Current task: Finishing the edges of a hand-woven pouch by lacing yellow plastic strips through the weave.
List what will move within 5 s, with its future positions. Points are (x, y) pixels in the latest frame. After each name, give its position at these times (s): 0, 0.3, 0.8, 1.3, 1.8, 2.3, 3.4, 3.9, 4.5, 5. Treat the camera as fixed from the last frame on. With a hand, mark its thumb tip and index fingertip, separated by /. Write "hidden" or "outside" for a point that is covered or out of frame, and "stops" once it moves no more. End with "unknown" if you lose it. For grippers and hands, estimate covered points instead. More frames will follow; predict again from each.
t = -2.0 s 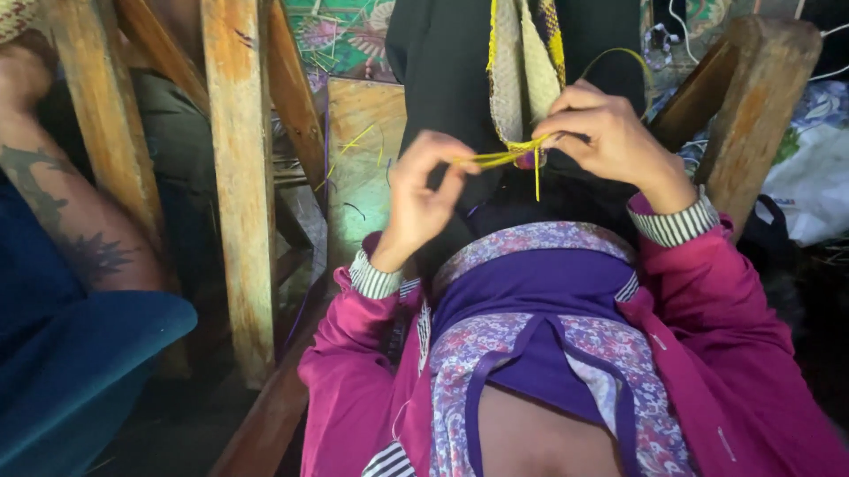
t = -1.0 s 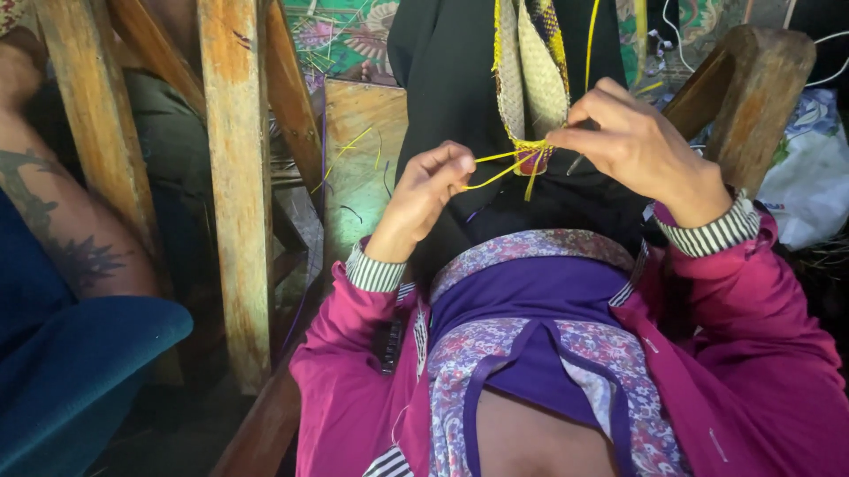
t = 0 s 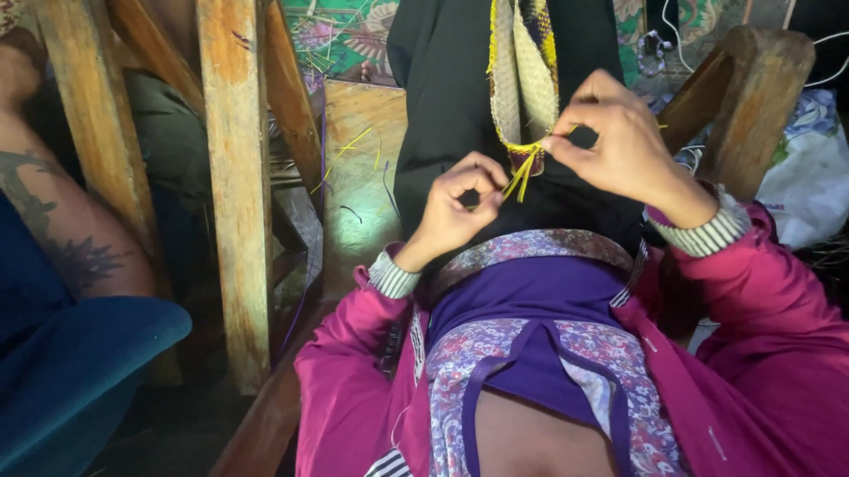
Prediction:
yellow plastic lacing strip: (519, 174) (503, 172) (583, 99) (534, 144) (547, 129) (573, 105) (567, 117) (550, 143) (552, 144) (555, 151)
left hand: (499, 202)/(482, 207) (469, 183)/(462, 187) (507, 185)/(514, 170) (531, 165)/(543, 153) (507, 175)/(512, 168) (521, 172)/(518, 156) (535, 159)/(536, 145) (538, 161)/(533, 148) (540, 161)/(537, 149) (545, 171)/(544, 155)
right hand: (552, 143)/(561, 136) (538, 136)/(547, 133) (623, 51)/(629, 49) (566, 131)/(546, 124) (576, 102)/(576, 104) (607, 72)/(602, 68) (591, 84)/(587, 82) (563, 131)/(555, 129) (574, 128)/(566, 133) (567, 137)/(558, 135)

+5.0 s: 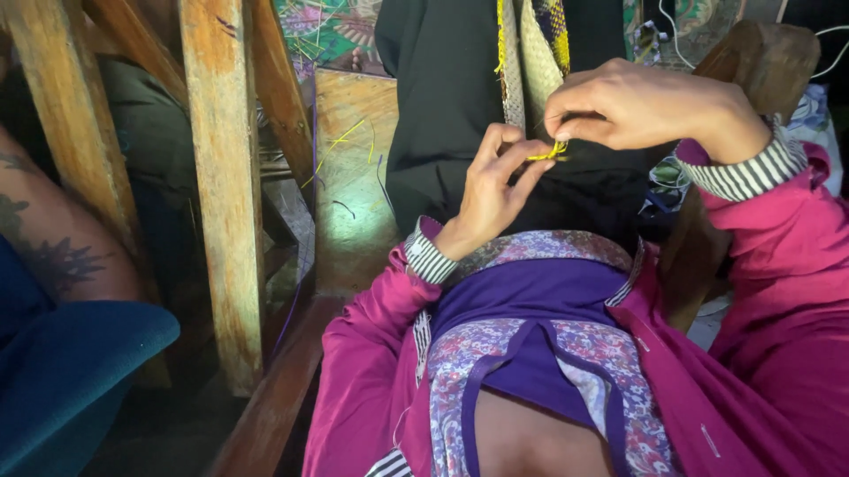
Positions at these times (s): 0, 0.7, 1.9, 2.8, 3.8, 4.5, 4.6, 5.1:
checkered woven pouch: (533, 60) (548, 62) (524, 46) (561, 33) (685, 94) (680, 91) (680, 91) (687, 108)
yellow plastic lacing strip: (557, 147) (596, 92) (558, 124) (549, 189) (509, 211) (550, 184) (550, 184) (538, 193)
thin metal weaving needle: hidden (575, 145) hidden (595, 133) hidden hidden hidden hidden
left hand: (547, 167)/(547, 151) (534, 163)/(539, 141) (526, 145)/(534, 131) (522, 156)/(530, 140) (532, 166)/(533, 172) (528, 168)/(531, 176) (526, 168)/(532, 176) (523, 173)/(520, 176)
right hand: (570, 132)/(561, 129) (628, 136)/(598, 127) (563, 120)/(556, 119) (647, 138)/(608, 107) (592, 187)/(574, 174) (593, 189)/(571, 175) (597, 194)/(572, 175) (579, 201)/(563, 187)

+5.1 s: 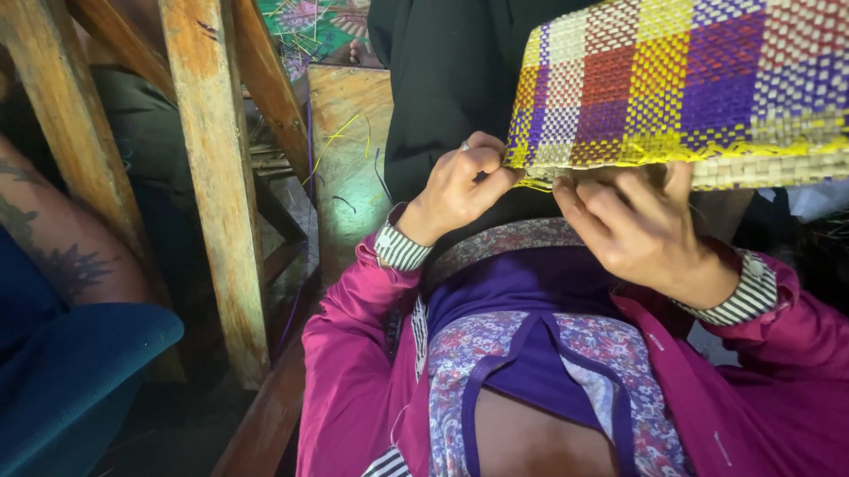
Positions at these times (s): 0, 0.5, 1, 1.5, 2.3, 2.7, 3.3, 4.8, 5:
checkered woven pouch: (683, 90) (679, 82) (665, 78) (623, 106) (617, 110) (617, 115) (621, 107) outside outside
yellow plastic lacing strip: (533, 186) (531, 187) (528, 195) (665, 196) (676, 175) (678, 168) (687, 177) (593, 66) (536, 19)
left hand: (517, 166)/(513, 169) (517, 161)/(513, 169) (537, 164)/(541, 149) (556, 146)/(566, 133) (562, 149)/(561, 131) (568, 161)/(572, 142) (577, 174)/(577, 157) (538, 109)/(508, 97) (541, 112)/(519, 104)
right hand: (575, 192)/(557, 178) (575, 180)/(560, 166) (596, 150)/(571, 146) (598, 113)/(574, 112) (597, 118)/(590, 128) (601, 132)/(599, 143) (604, 144)/(595, 156) outside (574, 112)/(572, 110)

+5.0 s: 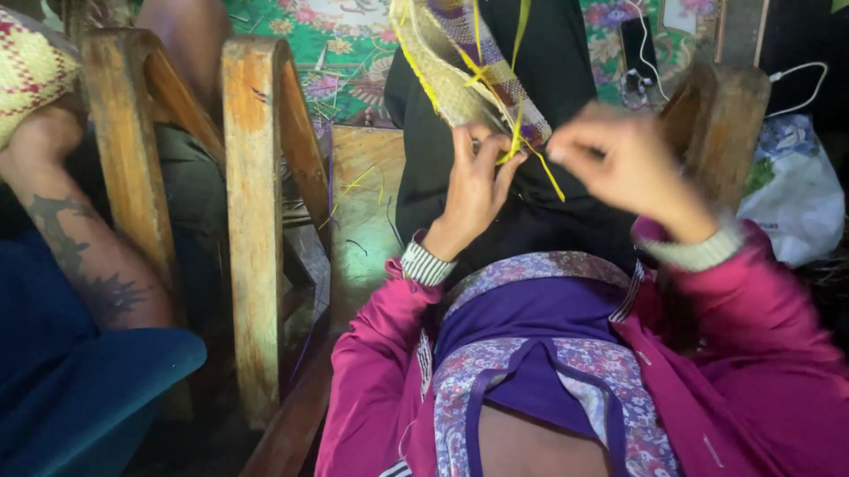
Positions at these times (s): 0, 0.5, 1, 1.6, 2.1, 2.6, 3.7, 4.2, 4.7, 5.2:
checkered woven pouch: (467, 64) (495, 75) (490, 83) (468, 90) (468, 91) (463, 79) (463, 86) (462, 92) stops
yellow plastic lacing strip: (517, 80) (569, 92) (574, 98) (521, 99) (515, 105) (529, 239) (576, 238) (588, 182) (600, 173) (532, 157)
thin metal weaving needle: hidden hidden (524, 184) (518, 180) (526, 203) hidden hidden hidden hidden hidden
left hand: (526, 152)/(508, 146) (535, 155)/(536, 145) (522, 160)/(522, 154) (504, 148)/(497, 155) (500, 144)/(501, 142) (504, 147)/(504, 145) (461, 137)/(469, 125) (485, 151)/(491, 135) (495, 149)/(484, 152) (489, 169)/(489, 158)
right hand: (554, 151)/(552, 149) (536, 161)/(539, 153) (523, 163)/(525, 162) (525, 213)/(531, 212) (508, 166)/(503, 167) (569, 332)/(560, 337) (670, 287)/(722, 281) (499, 170)/(501, 152) (513, 160)/(512, 161) (520, 194)/(518, 179)

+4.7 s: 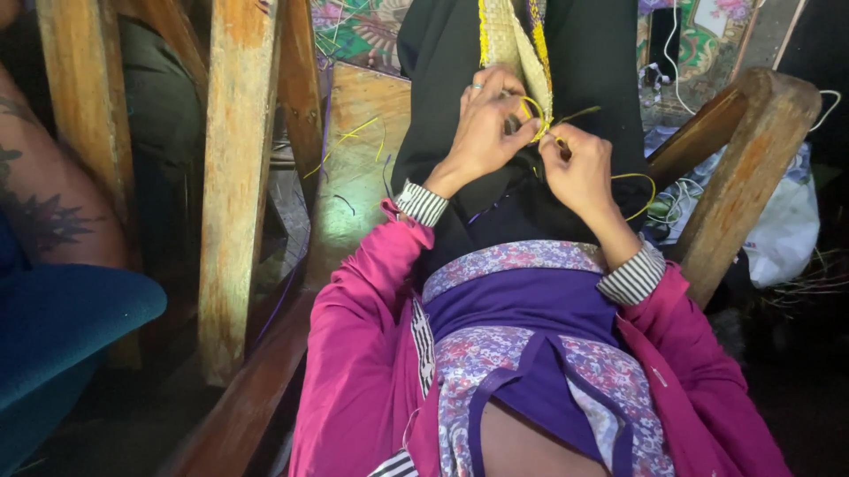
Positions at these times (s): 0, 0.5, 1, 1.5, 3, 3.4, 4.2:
checkered woven pouch: (515, 50) (515, 54) (510, 60) (507, 61) (527, 78) (537, 81) (549, 70)
yellow plastic lacing strip: (639, 179) (575, 147) (585, 117) (565, 132) (541, 198) (546, 195) (549, 199)
left hand: (535, 128)/(521, 129) (526, 150)/(531, 137) (524, 132)/(532, 121) (519, 145)/(526, 127) (542, 158)/(542, 141) (551, 158)/(557, 142) (566, 149)/(576, 140)
right hand: (549, 145)/(546, 145) (550, 183)/(551, 166) (525, 153)/(540, 137) (530, 147)/(538, 136) (546, 157)/(546, 161) (562, 154)/(564, 148) (564, 169)/(563, 179)

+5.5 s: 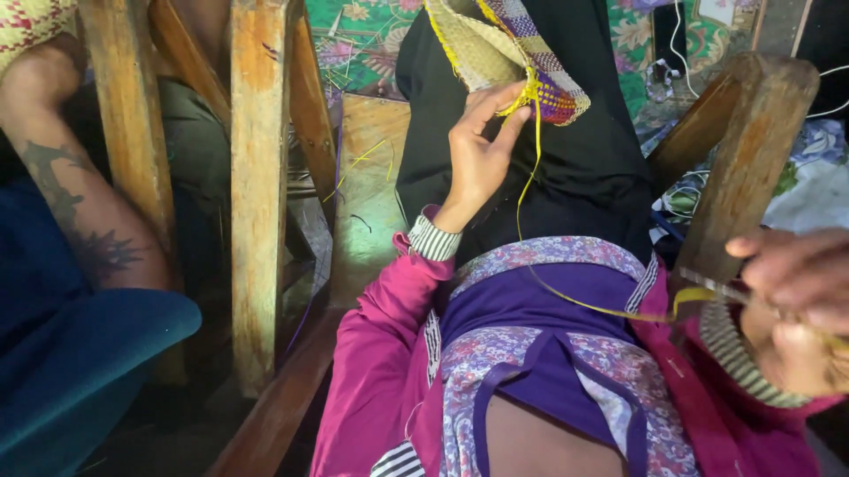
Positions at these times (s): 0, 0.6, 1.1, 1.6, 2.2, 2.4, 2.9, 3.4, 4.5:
checkered woven pouch: (504, 53) (503, 51) (502, 52) (516, 55) (521, 57) (524, 62) (525, 58) (529, 65) (527, 41)
yellow plastic lacing strip: (537, 272) (579, 175) (606, 76) (631, 88) (613, 148) (641, 192) (593, 154) (591, 164) (579, 142)
thin metal weaving needle: (719, 288) (583, 199) hidden hidden hidden hidden (579, 163) hidden (584, 154)
left hand: (528, 116)/(526, 87) (559, 123)/(559, 99) (572, 131)/(575, 107) (592, 147)/(596, 132) (572, 138)/(575, 113) (565, 138)/(564, 113) (579, 139)/(580, 112) (589, 151)/(582, 118) (580, 130)/(585, 123)
right hand: (791, 323)/(815, 313) (618, 185)/(593, 173) (592, 128)/(593, 116) (602, 129)/(600, 125) (668, 189)/(696, 130) (689, 193)/(692, 168) (595, 151)/(592, 132) (576, 165)/(577, 159) (581, 178)/(576, 168)

